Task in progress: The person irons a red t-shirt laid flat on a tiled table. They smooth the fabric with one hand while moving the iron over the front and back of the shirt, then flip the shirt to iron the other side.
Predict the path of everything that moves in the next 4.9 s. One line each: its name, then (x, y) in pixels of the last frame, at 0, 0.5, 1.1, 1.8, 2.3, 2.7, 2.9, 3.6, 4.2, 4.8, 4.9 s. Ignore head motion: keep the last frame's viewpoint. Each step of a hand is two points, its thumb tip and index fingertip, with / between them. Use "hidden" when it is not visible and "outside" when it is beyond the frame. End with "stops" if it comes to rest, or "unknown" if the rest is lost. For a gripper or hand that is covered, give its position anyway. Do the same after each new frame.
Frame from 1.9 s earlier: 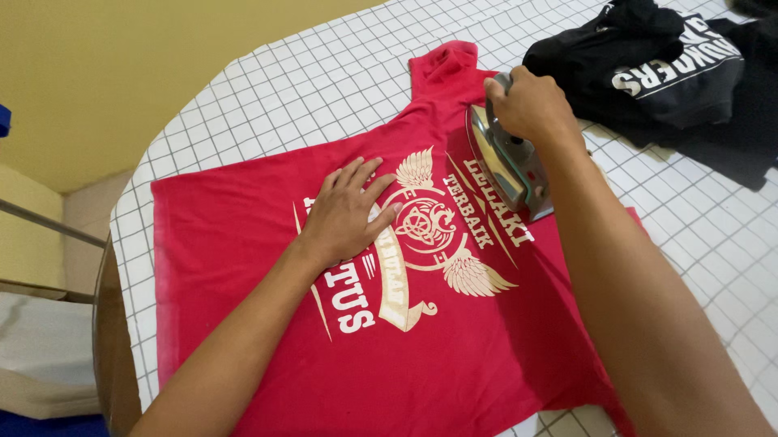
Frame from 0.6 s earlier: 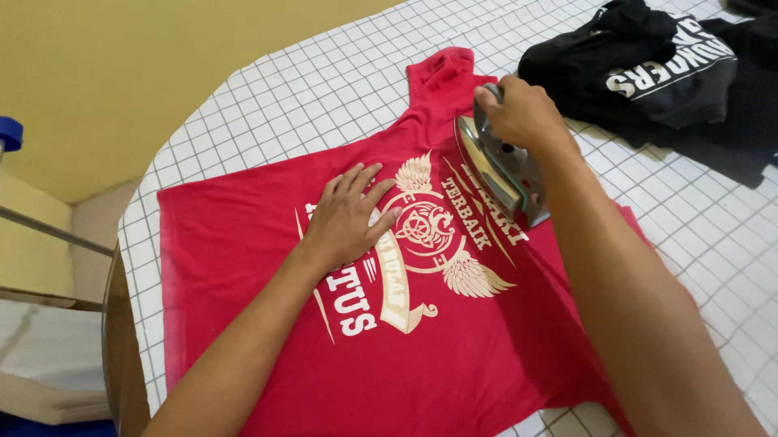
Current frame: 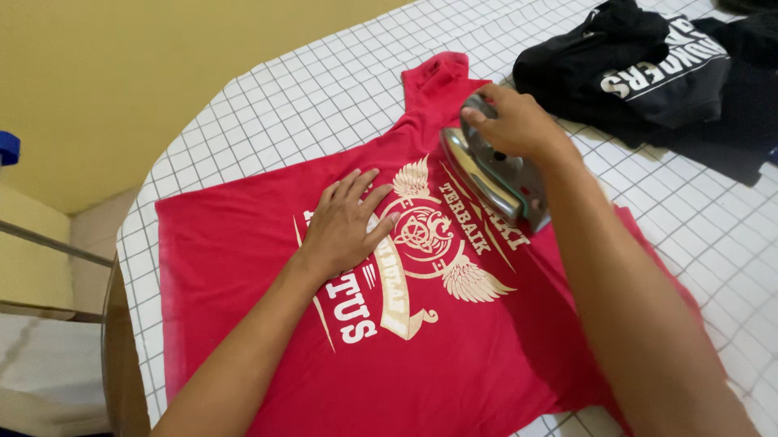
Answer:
gray and chrome clothes iron: (496, 171) (500, 167) (486, 175) (491, 172) (485, 179) (481, 178) (486, 181) (484, 188) (486, 188) (487, 184) (484, 178)
left hand: (395, 220)/(386, 184) (395, 222)/(386, 188) (395, 223)/(393, 189) (394, 225)/(387, 187) (383, 233)/(384, 187) (420, 171)/(415, 147) (417, 171)/(410, 145) (401, 171)/(398, 148) (398, 172)/(400, 150) (392, 167)/(390, 149) (391, 167)/(392, 154)
right hand: (462, 110)/(475, 91) (484, 97)/(505, 94) (458, 125)/(460, 107) (470, 101)/(487, 99) (466, 105)/(483, 109) (459, 109)/(476, 113) (455, 120)/(465, 124) (453, 144)/(455, 139) (454, 146)/(454, 135) (455, 139)/(460, 132) (453, 122)/(471, 113)

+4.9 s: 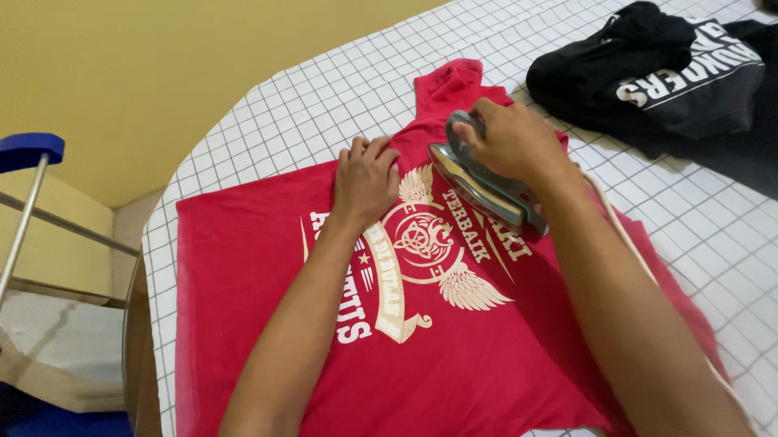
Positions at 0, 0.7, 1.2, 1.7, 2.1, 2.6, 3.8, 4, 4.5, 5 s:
gray and chrome clothes iron: (487, 182) (471, 179) (474, 179) (472, 180) (476, 183) (473, 199) (475, 211) (479, 216) (480, 228) (477, 229)
left hand: (394, 170)/(395, 156) (385, 166)/(382, 155) (389, 166)/(386, 151) (378, 208)/(370, 177) (368, 205)/(359, 169) (362, 199)/(358, 169) stops
right hand: (455, 125)/(475, 116) (465, 153)/(444, 108) (466, 157)/(447, 118) (448, 149)/(447, 119) (453, 154)/(444, 131) (454, 180)/(441, 156) (462, 199)/(442, 175) (462, 211)/(436, 187) (470, 225)/(438, 206) (466, 225)/(439, 200)

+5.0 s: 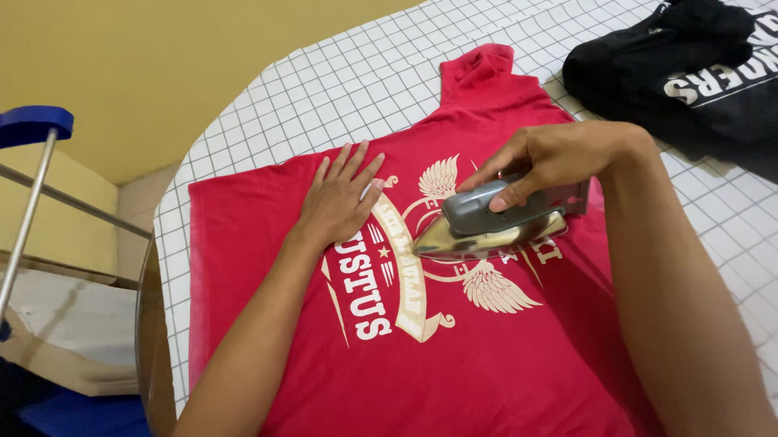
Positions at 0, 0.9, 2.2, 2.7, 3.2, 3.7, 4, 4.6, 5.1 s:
gray and chrome clothes iron: (498, 220) (487, 222) (464, 228) (443, 188) (443, 222) (450, 191) (446, 194) (444, 176) (437, 200)
left hand: (381, 184)/(379, 155) (380, 184)/(378, 153) (369, 179)/(370, 150) (355, 173)/(355, 148) (351, 175)/(355, 152) (344, 185)/(337, 163) (336, 199)/(332, 174) (334, 199)/(323, 169) (332, 204)/(323, 170)
right hand: (488, 215)/(460, 188) (474, 210)/(451, 192) (450, 212)/(426, 194) (416, 156)/(426, 136) (431, 213)/(417, 184) (425, 166)/(427, 162) (431, 178)/(430, 168) (411, 134)/(429, 137) (398, 177)/(420, 176)

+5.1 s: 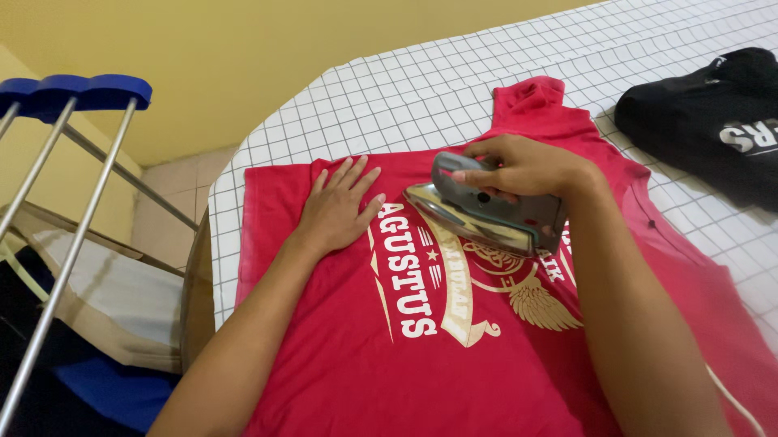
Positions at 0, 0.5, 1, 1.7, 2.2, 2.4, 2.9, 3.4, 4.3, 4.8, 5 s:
gray and chrome clothes iron: (487, 209) (482, 215) (481, 196) (478, 201) (481, 200) (480, 197) (480, 202) (482, 205) (476, 220) (472, 214) (470, 216)
left hand: (381, 201)/(375, 168) (382, 199)/(375, 167) (382, 201)/(375, 167) (382, 200)/(376, 168) (382, 200)/(375, 167) (381, 201)/(375, 167) (379, 198)/(374, 167) (348, 191)/(346, 165) unknown
right hand: (455, 182)/(472, 185) (454, 199)/(446, 171) (449, 153)/(455, 128) (446, 167)/(442, 141) (448, 170)/(436, 143) (449, 160)/(442, 133) (448, 171)/(441, 149) (452, 179)/(442, 154) (446, 196)/(438, 175) (436, 191)/(436, 170) (435, 192)/(435, 169)

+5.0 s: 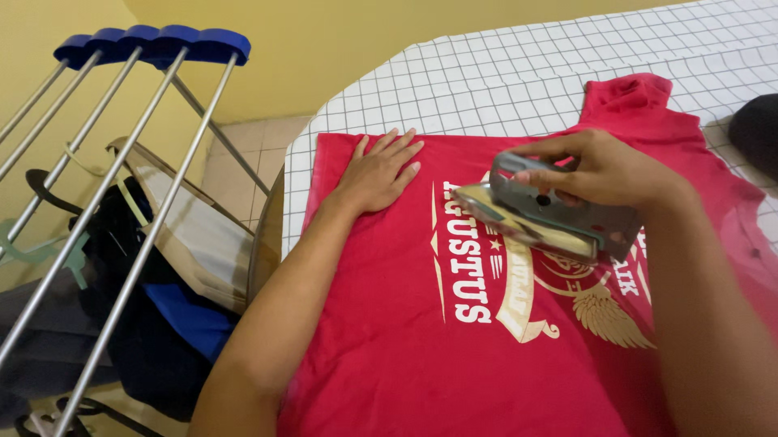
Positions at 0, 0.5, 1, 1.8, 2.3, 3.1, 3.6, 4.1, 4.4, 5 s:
gray and chrome clothes iron: (550, 212) (534, 208) (534, 194) (535, 192) (516, 180) (506, 182) (503, 191) (480, 182) (475, 177) (478, 185)
left hand: (416, 167)/(419, 143) (410, 173)/(419, 151) (414, 168)/(419, 145) (415, 169)/(419, 140) (413, 167)/(416, 140) (392, 158)/(392, 132) (391, 159)/(391, 132) (393, 157)/(394, 130) (393, 158)/(394, 133) (364, 150)/(359, 126)
right hand: (517, 182)/(518, 158) (504, 184)/(502, 154) (512, 138)/(523, 116) (506, 141)/(517, 119) (486, 133)/(496, 109) (472, 125)/(496, 140) (461, 154)/(481, 147) (444, 141)/(468, 152) (437, 129)/(469, 146) (431, 147)/(459, 153)

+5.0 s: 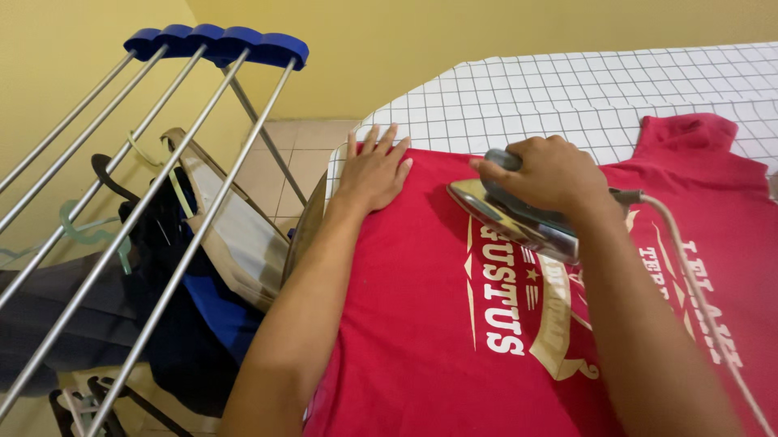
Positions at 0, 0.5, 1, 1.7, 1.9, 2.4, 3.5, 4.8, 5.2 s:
gray and chrome clothes iron: (523, 209) (520, 213) (521, 211) (517, 216) (521, 225) (516, 229) (512, 254) (506, 296) (499, 278)
left hand: (408, 162)/(405, 139) (432, 173)/(434, 150) (435, 172)/(437, 147) (434, 171)/(436, 146) (434, 170)/(437, 146) (458, 181)/(464, 169) (476, 205)/(494, 187) (486, 238)/(494, 183) (477, 230)/(498, 179)
right hand: (479, 167)/(505, 175) (477, 185)/(503, 182) (477, 171)/(503, 180) (471, 182)/(495, 183) (475, 208)/(500, 205) (468, 206)/(499, 203) (469, 255)/(496, 229) (454, 295)/(466, 283) (443, 261)/(456, 246)

